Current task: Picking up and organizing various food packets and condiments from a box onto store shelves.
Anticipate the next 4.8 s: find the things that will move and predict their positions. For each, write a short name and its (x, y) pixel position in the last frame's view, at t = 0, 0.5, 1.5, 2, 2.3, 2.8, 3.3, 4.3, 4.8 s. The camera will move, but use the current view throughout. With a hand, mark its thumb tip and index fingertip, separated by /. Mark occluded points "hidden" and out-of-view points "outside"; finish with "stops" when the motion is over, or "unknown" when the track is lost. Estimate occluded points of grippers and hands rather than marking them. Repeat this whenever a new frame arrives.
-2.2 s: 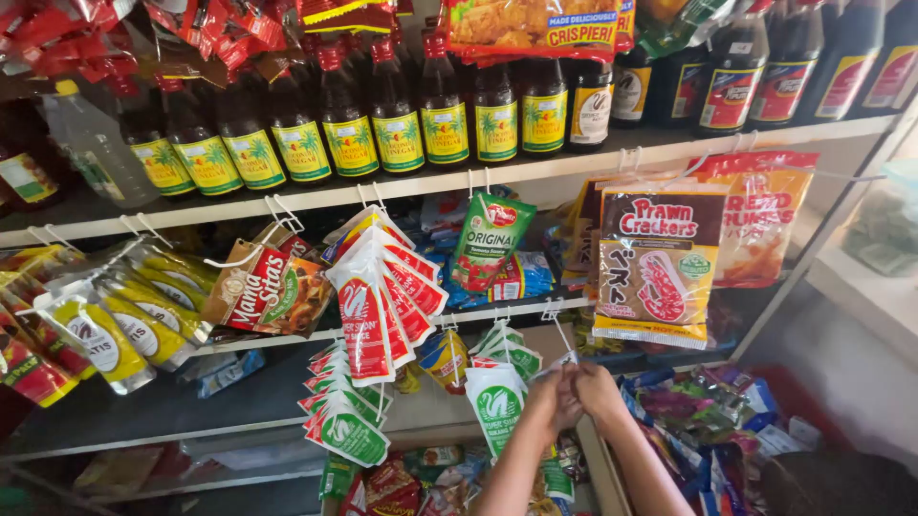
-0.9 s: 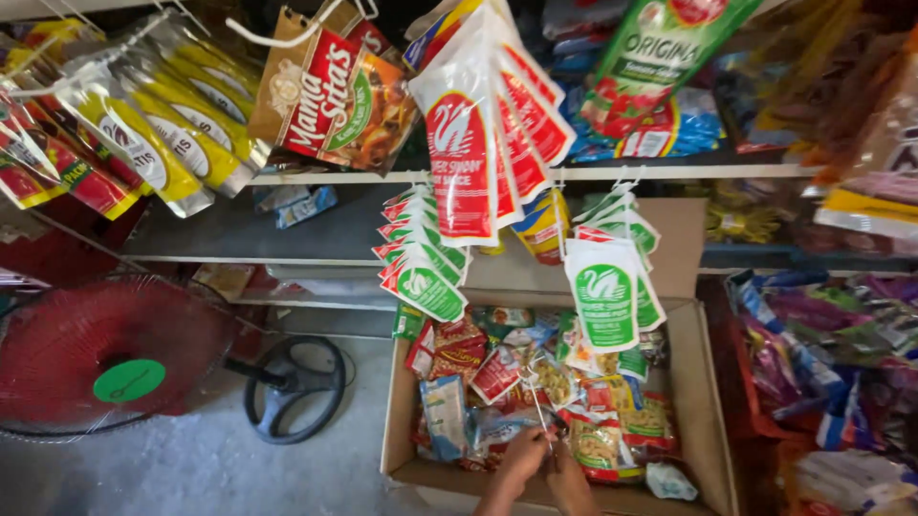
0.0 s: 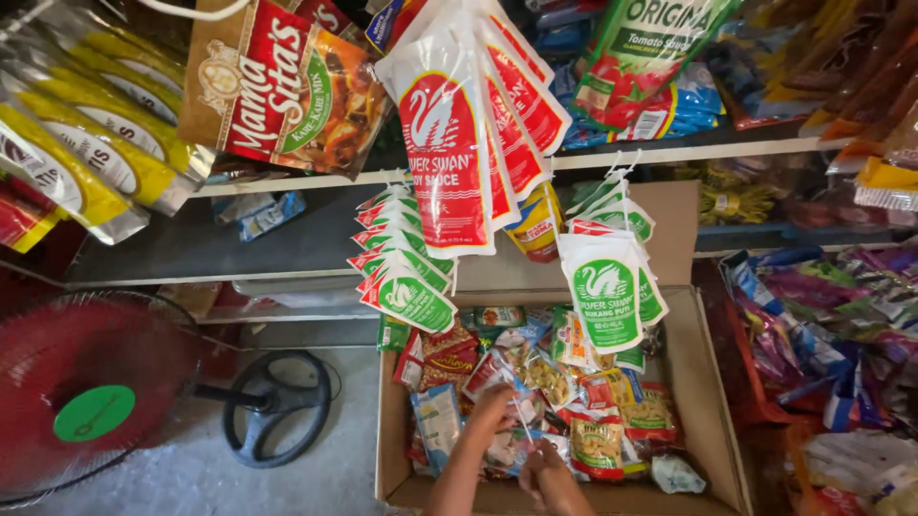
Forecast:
bunch of green Silver Swan vinegar pouches on a hook: (610, 280) (610, 280) (629, 251) (641, 240) (643, 239) (673, 238) (706, 246) (708, 258) (725, 257)
blue Coco Mama coconut milk pouch: (516, 390) hidden hidden hidden hidden hidden hidden hidden (501, 373)
left hand: (515, 391)/(518, 388) (538, 387)/(533, 361) (654, 280)/(619, 241) (672, 266)/(634, 226) (673, 261)/(645, 223) (710, 254)/(685, 216) (746, 257)/(710, 222) (739, 286)/(701, 250) (664, 336)/(638, 308)
right hand: (531, 451)/(524, 445) (675, 343)/(683, 314) (672, 254)/(664, 246) (702, 236)/(697, 225) (705, 236)/(698, 225) (761, 211)/(746, 211) (805, 232)/(790, 221) (781, 256)/(795, 235) (714, 333)/(742, 315)

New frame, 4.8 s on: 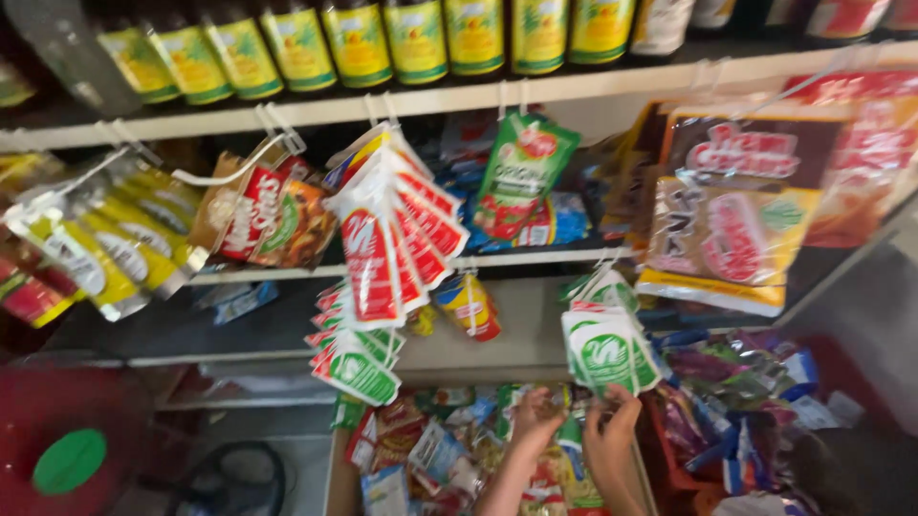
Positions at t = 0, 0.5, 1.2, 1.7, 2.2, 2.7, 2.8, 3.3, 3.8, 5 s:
white wire display hook: hidden hidden hidden hidden (476, 491) (513, 453) (523, 428) (550, 311) (543, 285) (536, 288)
blue Coco Mama coconut milk pouch: (438, 456) (438, 456) (429, 467) (435, 459) (444, 473) (493, 437) (503, 418) (526, 304) (521, 287) (516, 283)
blue Coco Mama coconut milk pouch: hidden outside outside outside outside outside outside hidden hidden (467, 505)
left hand: (567, 410)/(548, 387) outside/(424, 509) outside outside outside (516, 468)/(527, 467) (525, 448)/(536, 444) (555, 329)/(569, 324) (552, 305)/(563, 302) (452, 494)/(461, 489)
right hand: (596, 403)/(613, 384) outside (461, 504)/(461, 504) (449, 482)/(447, 489) (461, 504)/outside (516, 502)/(529, 488) (524, 485)/(538, 464) (559, 364)/(566, 349) (554, 327)/(546, 334) outside

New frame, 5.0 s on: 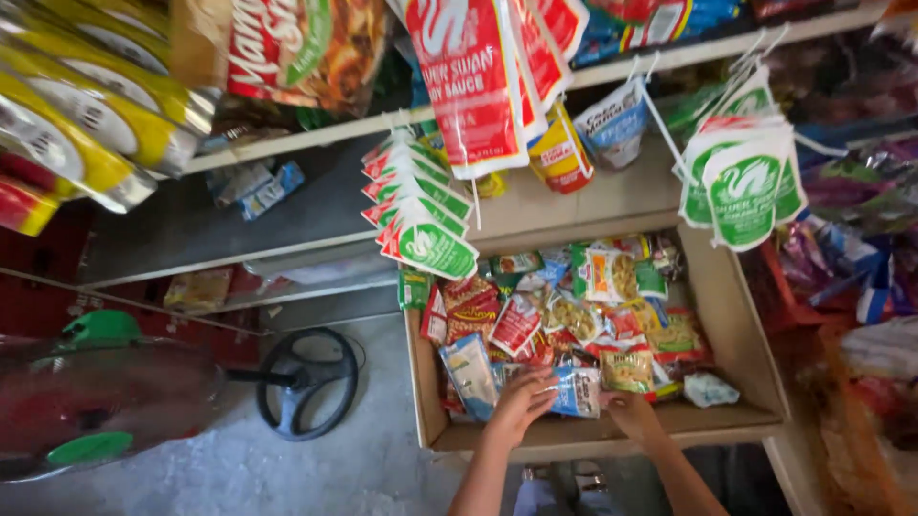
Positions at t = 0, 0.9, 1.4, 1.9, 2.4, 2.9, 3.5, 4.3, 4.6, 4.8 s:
blue Coco Mama coconut milk pouch: (569, 391) (533, 387) (576, 394) (623, 332) (660, 259) (657, 259) (642, 236) (618, 169) (620, 153) (620, 153)
left hand: (542, 377)/(549, 370) (528, 422)/(527, 408) (556, 385)/(554, 378) (590, 313)/(597, 318) (637, 246)/(641, 249) (638, 241)/(641, 247) (634, 212)/(640, 222) (615, 179)/(609, 165) (603, 242)/(598, 222) (561, 298)/(562, 283)
right hand: (606, 400)/(596, 395) (556, 402)/(558, 386) (610, 374)/(634, 366) (648, 358)/(668, 291) (703, 288)/(733, 220) (707, 279)/(736, 207) (695, 248)/(721, 170) (677, 194)/(692, 103) (649, 250)/(666, 190) (599, 310)/(596, 266)

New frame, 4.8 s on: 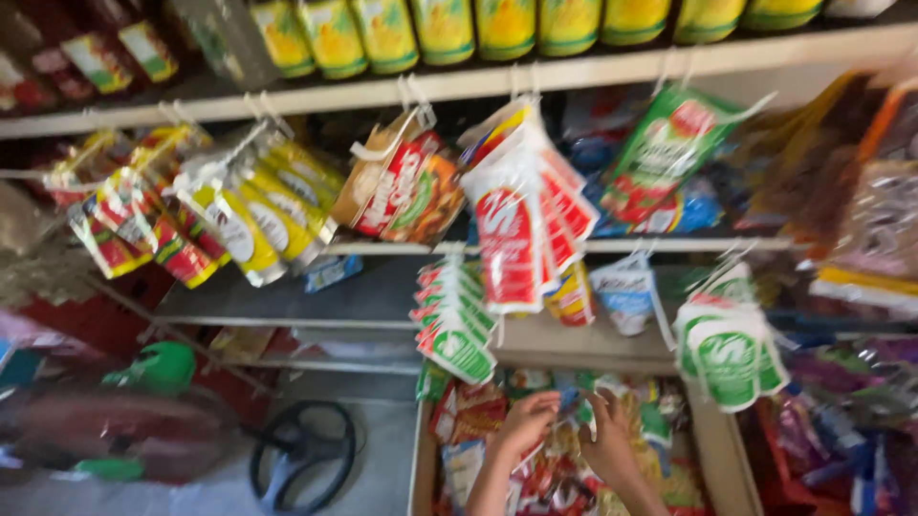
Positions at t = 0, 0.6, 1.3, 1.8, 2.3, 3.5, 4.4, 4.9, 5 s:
blue Coco Mama coconut milk pouch: (465, 470) (465, 470) (447, 470) (450, 475) (543, 487) (640, 398) (641, 398) (637, 398) (634, 391)
left hand: (556, 407)/(559, 394) outside/(442, 506) (456, 508)/(451, 502) (461, 496)/(471, 499) outside/(547, 511) (673, 457)/(661, 400) (664, 452)/(648, 408) (664, 451)/(652, 410) (662, 445)/(647, 403)
right hand: (586, 424)/(587, 385) outside outside/(477, 493) outside/(463, 495) outside/(567, 489) (669, 385)/(645, 386) (682, 358)/(655, 360) (674, 349)/(655, 352) (672, 344)/(656, 348)

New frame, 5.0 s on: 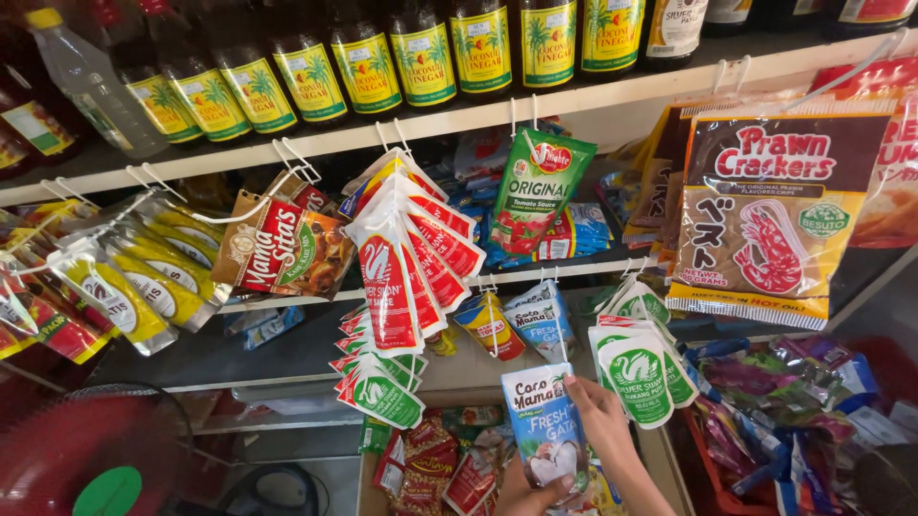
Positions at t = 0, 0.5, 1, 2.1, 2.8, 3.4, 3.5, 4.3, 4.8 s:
blue Coco Mama coconut milk pouch: (546, 427) (541, 393) (547, 358) stops
blue Coco Mama coconut milk pouch: outside outside outside outside outside outside outside (540, 480) (554, 443)
left hand: (569, 478)/(558, 438) (561, 433)/(549, 410) (543, 461)/(537, 440) outside outside outside outside outside/(508, 481) (557, 503)/(523, 452)
right hand: (570, 378)/(563, 382) (564, 352)/(553, 359) (558, 453)/(553, 446) outside outside outside outside (552, 472)/(582, 427) (563, 433)/(583, 389)

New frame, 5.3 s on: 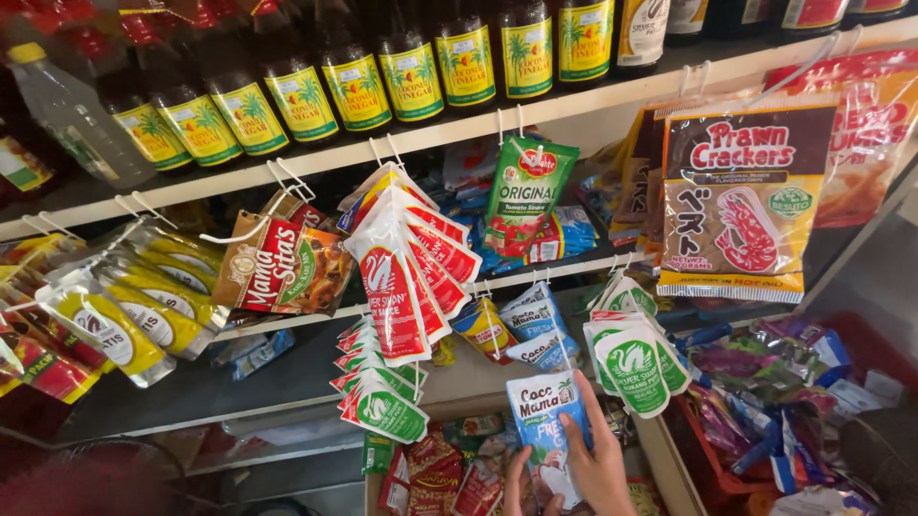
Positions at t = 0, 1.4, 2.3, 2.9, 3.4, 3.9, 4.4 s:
blue Coco Mama coconut milk pouch: (552, 430) (541, 378) (546, 362) stops
blue Coco Mama coconut milk pouch: (501, 450) (501, 450) (501, 450) (501, 450) (508, 460) (503, 489) outside
left hand: (561, 491)/(525, 447) (551, 431)/(516, 397) (506, 491)/(495, 471) outside outside outside outside
right hand: (563, 418)/(578, 375) (575, 391)/(568, 362) (563, 487)/(556, 447) outside outside/(480, 492) outside/(498, 499) outside

